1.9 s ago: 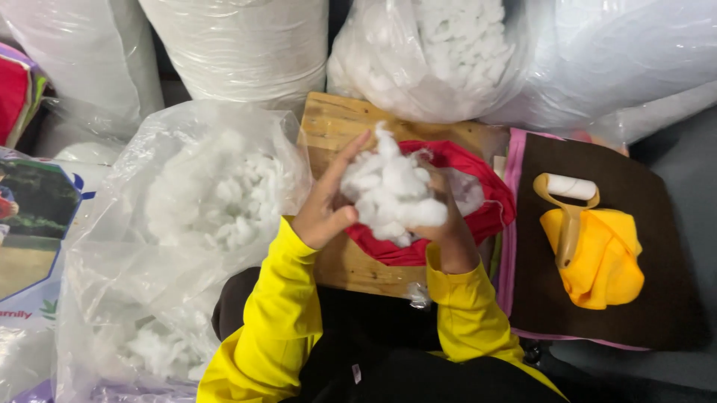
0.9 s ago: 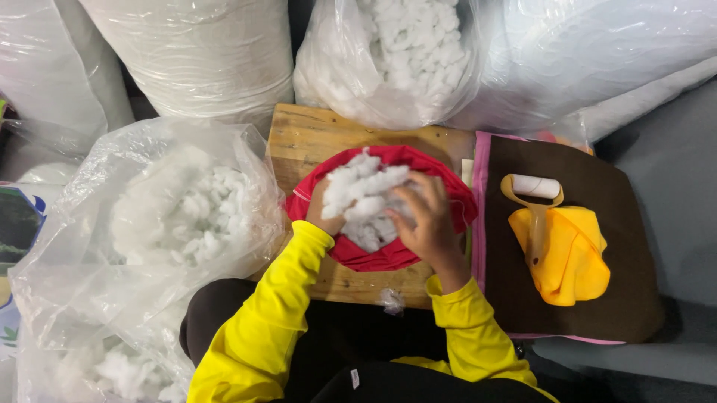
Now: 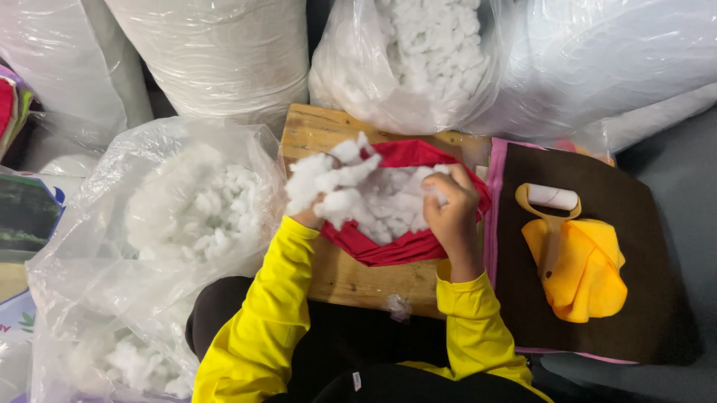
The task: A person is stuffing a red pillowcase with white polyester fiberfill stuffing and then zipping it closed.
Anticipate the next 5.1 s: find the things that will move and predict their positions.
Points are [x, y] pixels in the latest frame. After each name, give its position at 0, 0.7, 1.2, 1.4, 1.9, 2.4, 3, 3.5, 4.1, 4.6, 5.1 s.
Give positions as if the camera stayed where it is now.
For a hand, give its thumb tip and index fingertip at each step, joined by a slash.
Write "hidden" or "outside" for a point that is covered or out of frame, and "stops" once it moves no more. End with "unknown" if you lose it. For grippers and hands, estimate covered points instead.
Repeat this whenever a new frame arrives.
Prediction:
clump of white fiberfill: [334, 185] [371, 197] [388, 202] [389, 201] [387, 207] [392, 205] hidden hidden hidden hidden hidden
clump of white fiberfill: hidden hidden hidden hidden hidden hidden hidden hidden hidden [227, 208] [370, 211]
left hand: [339, 185]/[332, 172] [378, 204]/[372, 159] [368, 193]/[373, 180] [370, 202]/[378, 180] [389, 221]/[398, 184] [386, 241]/[395, 185] [377, 223]/[388, 175] [207, 184]/[202, 179] [233, 190]/[229, 177] [244, 190]/[222, 162] [392, 232]/[387, 167]
right hand: [432, 194]/[425, 187] [394, 212]/[400, 176] [424, 200]/[417, 195] [425, 202]/[419, 183] [400, 203]/[394, 197] [407, 202]/[410, 186] [380, 227]/[381, 211] [308, 231]/[290, 228] [196, 245]/[196, 211] [206, 205]/[218, 195] [359, 219]/[363, 193]

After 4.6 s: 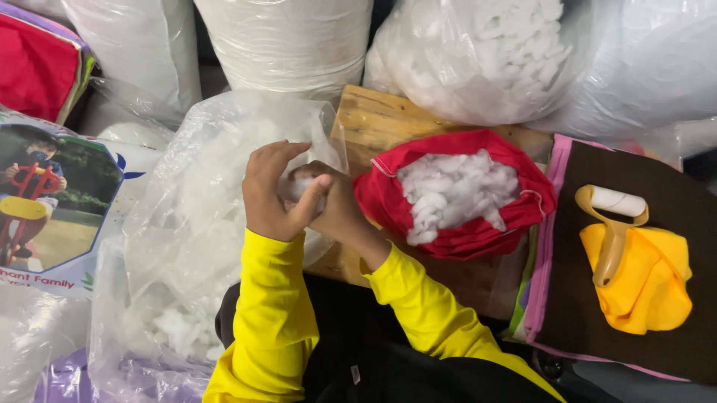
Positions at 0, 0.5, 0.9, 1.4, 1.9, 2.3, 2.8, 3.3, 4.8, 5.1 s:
red pillowcase: [455, 195] [455, 195] [455, 195] [455, 195] [455, 195] [455, 195] [455, 195] [449, 206] [444, 205] [455, 205]
clump of white fiberfill: [303, 193] [448, 207] [460, 196] [466, 194] [437, 200] [461, 200] [449, 207] hidden hidden hidden
left hand: [330, 176]/[307, 146] [469, 230]/[474, 163] [447, 186]/[449, 168] [433, 181]/[441, 173] [417, 203]/[427, 171] [436, 226]/[434, 164] [432, 233]/[462, 195] [417, 209]/[419, 186] [410, 195]/[408, 177] [437, 204]/[436, 171]
right hand: [284, 188]/[292, 179] [433, 214]/[441, 188] [495, 200]/[500, 180] [515, 181]/[512, 180] [459, 207]/[453, 178] [493, 195]/[512, 185] [452, 210]/[453, 215] [446, 222]/[440, 198] [460, 216]/[459, 197] [481, 234]/[474, 208]

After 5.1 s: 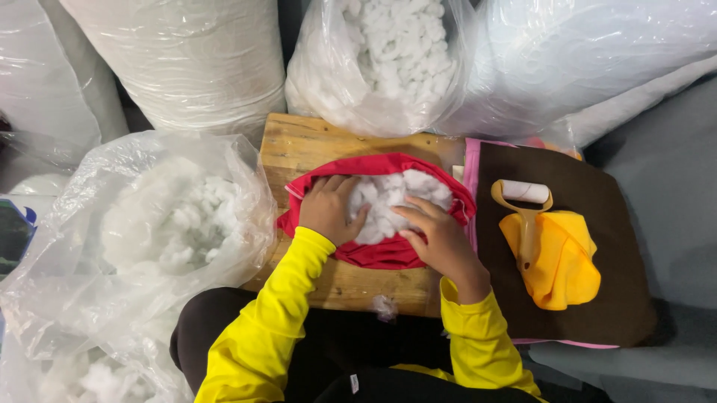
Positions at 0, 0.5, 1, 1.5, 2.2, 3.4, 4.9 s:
red pillowcase: [378, 210] [373, 208] [380, 207] [387, 202] [394, 218] [368, 206] [368, 206]
left hand: [363, 212]/[358, 181] [371, 219]/[376, 192] [318, 185]/[287, 161] [296, 176]/[292, 156] [341, 194]/[333, 171] [351, 213]/[349, 207] unknown
right hand: [403, 234]/[392, 210] [378, 228]/[376, 207] [475, 196]/[473, 197] [483, 193]/[477, 196] [459, 208]/[465, 201] [397, 228]/[388, 217] [167, 257]/[166, 233]

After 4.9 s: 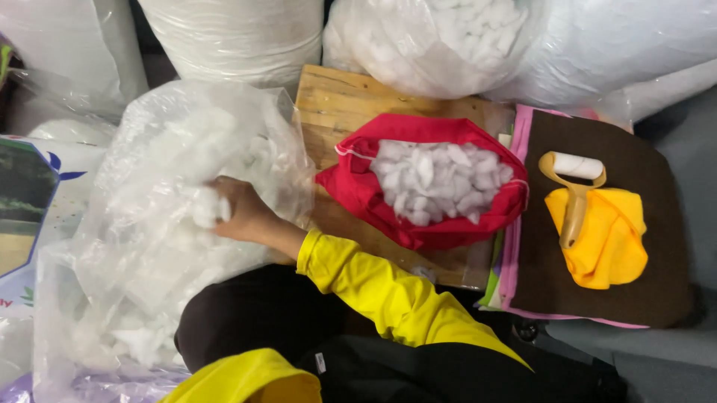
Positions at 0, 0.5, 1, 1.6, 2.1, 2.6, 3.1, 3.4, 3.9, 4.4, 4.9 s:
red pillowcase: [426, 180] [426, 180] [426, 180] [426, 180] [415, 195] [428, 189] stops
clump of white fiberfill: [204, 205] [306, 131] [463, 166] [454, 183] [437, 190] [441, 187] [462, 177] [449, 188] [452, 185] [449, 190] [446, 176]
right hand: [210, 226]/[207, 201] [301, 167]/[304, 135] [447, 196]/[454, 169] [479, 195]/[493, 174] [486, 195]/[477, 188] [421, 206]/[420, 172] [493, 185]/[501, 174] [462, 193]/[455, 182] [502, 194]/[490, 157] [466, 194]/[453, 180] [460, 186]/[466, 165]

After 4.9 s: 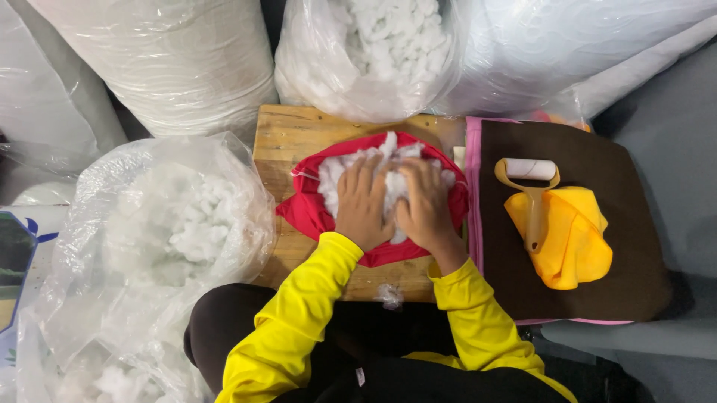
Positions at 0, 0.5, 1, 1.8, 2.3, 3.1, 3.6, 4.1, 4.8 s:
red pillowcase: [375, 199] [375, 199] [375, 199] [382, 194] [391, 197] [428, 262] [433, 291] [407, 167] [381, 194]
left hand: [390, 207]/[390, 163] [369, 212]/[371, 191] [357, 209]/[352, 191] [314, 164]/[312, 169] [289, 176]/[292, 152] [287, 265]/[284, 252] [244, 273]/[274, 239] [273, 242]/[278, 257] [374, 238]/[370, 235]
right hand: [407, 196]/[407, 176] [390, 237]/[389, 191] [404, 208]/[398, 173] [471, 174]/[464, 168] [488, 178]/[467, 177] [590, 228]/[607, 224] [607, 236]/[615, 220] [589, 273]/[561, 270] [434, 195]/[429, 172]

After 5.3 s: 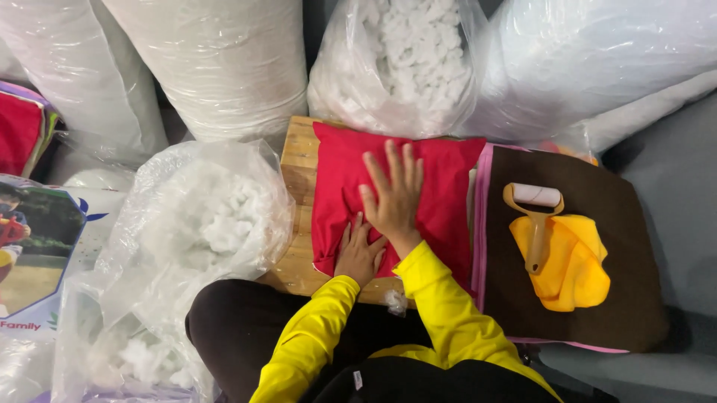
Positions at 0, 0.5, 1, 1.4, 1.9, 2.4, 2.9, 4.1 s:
red pillowcase: [394, 205] [395, 202] [393, 203] [393, 206] [396, 204] [396, 213] [432, 183] [397, 206]
left hand: [384, 248]/[387, 237] [384, 249]/[388, 236] [383, 248]/[388, 233] [381, 249]/[382, 237] [382, 249]/[386, 236] [362, 243]/[322, 215] [425, 289]/[424, 257] [397, 280]/[400, 244]
right hand: [363, 190]/[366, 159] [395, 199]/[398, 175] [402, 175]/[408, 151] [359, 197]/[363, 165] [420, 222]/[427, 195] [414, 255]/[439, 235] [392, 270]/[408, 228] [342, 203]/[347, 171]

